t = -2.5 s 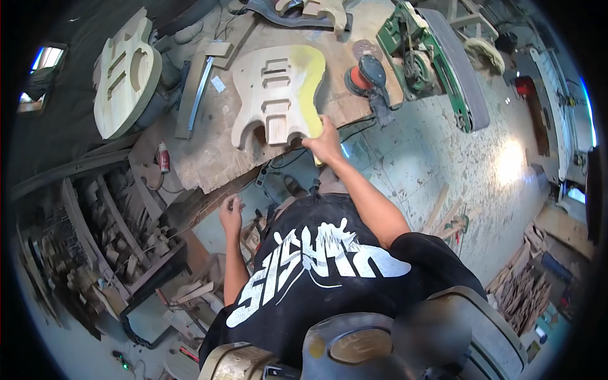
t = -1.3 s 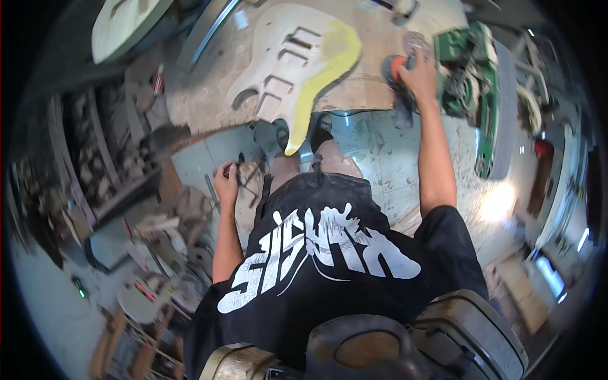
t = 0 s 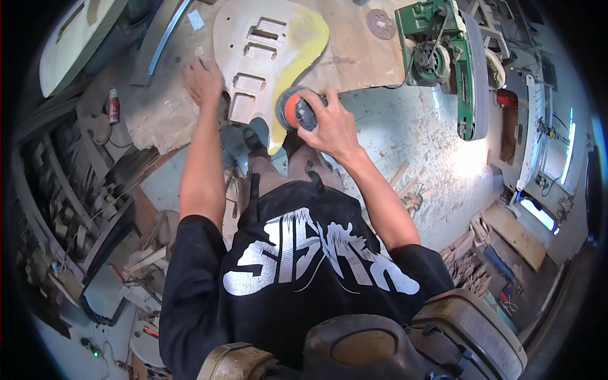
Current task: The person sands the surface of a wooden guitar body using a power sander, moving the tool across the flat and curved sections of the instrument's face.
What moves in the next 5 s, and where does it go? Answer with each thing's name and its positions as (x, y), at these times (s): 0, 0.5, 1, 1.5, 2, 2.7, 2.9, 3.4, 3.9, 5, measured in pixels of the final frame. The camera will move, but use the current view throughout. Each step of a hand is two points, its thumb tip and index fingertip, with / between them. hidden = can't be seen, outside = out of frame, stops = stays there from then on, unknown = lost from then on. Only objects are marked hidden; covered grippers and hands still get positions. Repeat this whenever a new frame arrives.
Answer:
orange and black orbital sander: (298, 110) (311, 59) (299, 70) (299, 70) (296, 62) (325, 44) (336, 41) (331, 54) (314, 60) (316, 11)
right hand: (302, 127)/(301, 94) (313, 73)/(316, 42) (303, 91)/(294, 62) (303, 92)/(292, 65) (302, 82)/(291, 54) (329, 54)/(330, 26) (336, 46)/(341, 20) (334, 64)/(336, 36) (317, 75)/(312, 49) (316, 2)/outside

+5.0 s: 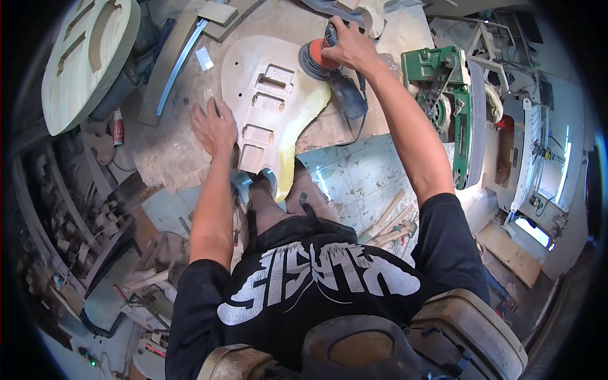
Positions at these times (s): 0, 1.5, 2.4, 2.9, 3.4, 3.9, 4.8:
orange and black orbital sander: (324, 57) (317, 59) (317, 71) (322, 72) (322, 58) (312, 112) (329, 97)
right hand: (324, 49)/(332, 20) (318, 52)/(322, 23) (323, 73)/(323, 45) (325, 74)/(323, 51) (325, 52)/(327, 25) (317, 130)/(315, 101) (332, 105)/(341, 77)

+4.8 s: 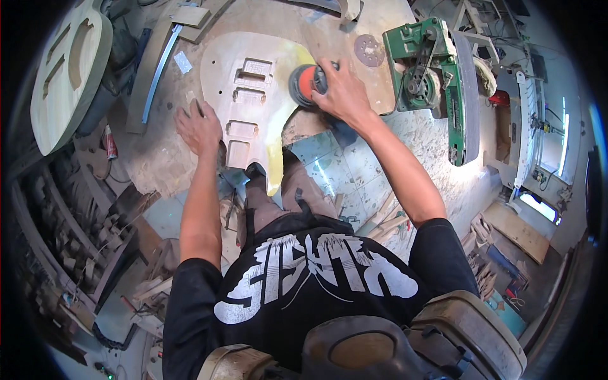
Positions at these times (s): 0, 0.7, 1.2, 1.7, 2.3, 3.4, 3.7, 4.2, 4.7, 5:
orange and black orbital sander: (311, 85) (316, 64) (327, 59) (329, 58) (323, 75) (312, 81) (315, 91) (305, 102) (311, 92) (318, 88)
right hand: (315, 92)/(321, 63) (320, 64)/(328, 34) (327, 57)/(337, 30) (330, 54)/(338, 29) (325, 77)/(334, 49) (319, 83)/(327, 58) (320, 98)/(325, 71) (310, 113)/(314, 84) (317, 100)/(323, 71) (322, 93)/(330, 66)

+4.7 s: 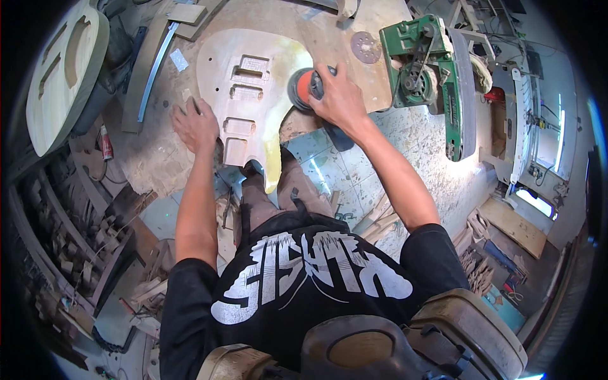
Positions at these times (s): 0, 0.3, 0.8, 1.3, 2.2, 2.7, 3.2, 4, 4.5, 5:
orange and black orbital sander: (309, 88) (316, 84) (311, 65) (307, 112) (287, 127) (292, 124) (291, 123) (311, 72) (293, 75) (293, 76)
right hand: (315, 96)/(321, 68) (320, 89)/(328, 63) (313, 74)/(318, 46) (314, 126)/(311, 98) (300, 140)/(288, 117) (308, 135)/(294, 112) (303, 138)/(291, 113) (314, 86)/(311, 61) (301, 83)/(299, 56) (302, 85)/(298, 57)

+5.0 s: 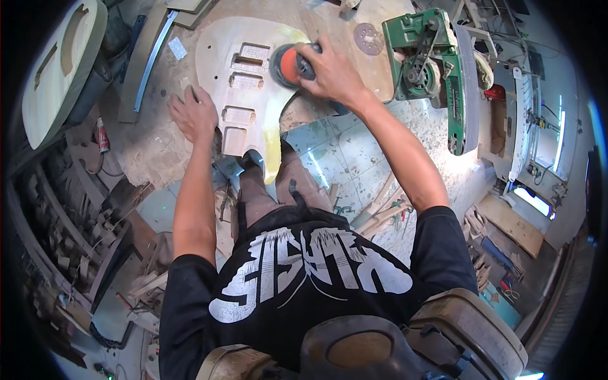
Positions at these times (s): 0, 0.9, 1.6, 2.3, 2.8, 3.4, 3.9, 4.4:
orange and black orbital sander: (295, 65) (296, 109) (269, 129) (287, 160) (296, 149) (284, 146) (283, 132) (283, 136)
right hand: (304, 74)/(300, 46) (305, 123)/(298, 96) (285, 146)/(275, 119) (299, 175)/(293, 151) (306, 163)/(301, 139) (297, 164)/(290, 138) (298, 150)/(287, 122) (297, 153)/(282, 129)

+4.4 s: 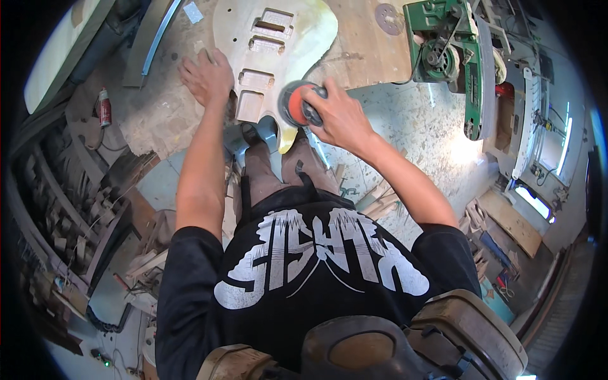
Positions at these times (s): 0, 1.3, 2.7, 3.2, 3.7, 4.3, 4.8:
orange and black orbital sander: (302, 104) (307, 87) (318, 58) (313, 123) (306, 129) (304, 147) (300, 133)
right hand: (315, 122)/(303, 95) (320, 100)/(308, 72) (324, 76)/(323, 47) (325, 142)/(315, 115) (319, 152)/(310, 127) (312, 168)/(305, 148) (310, 158)/(304, 136)

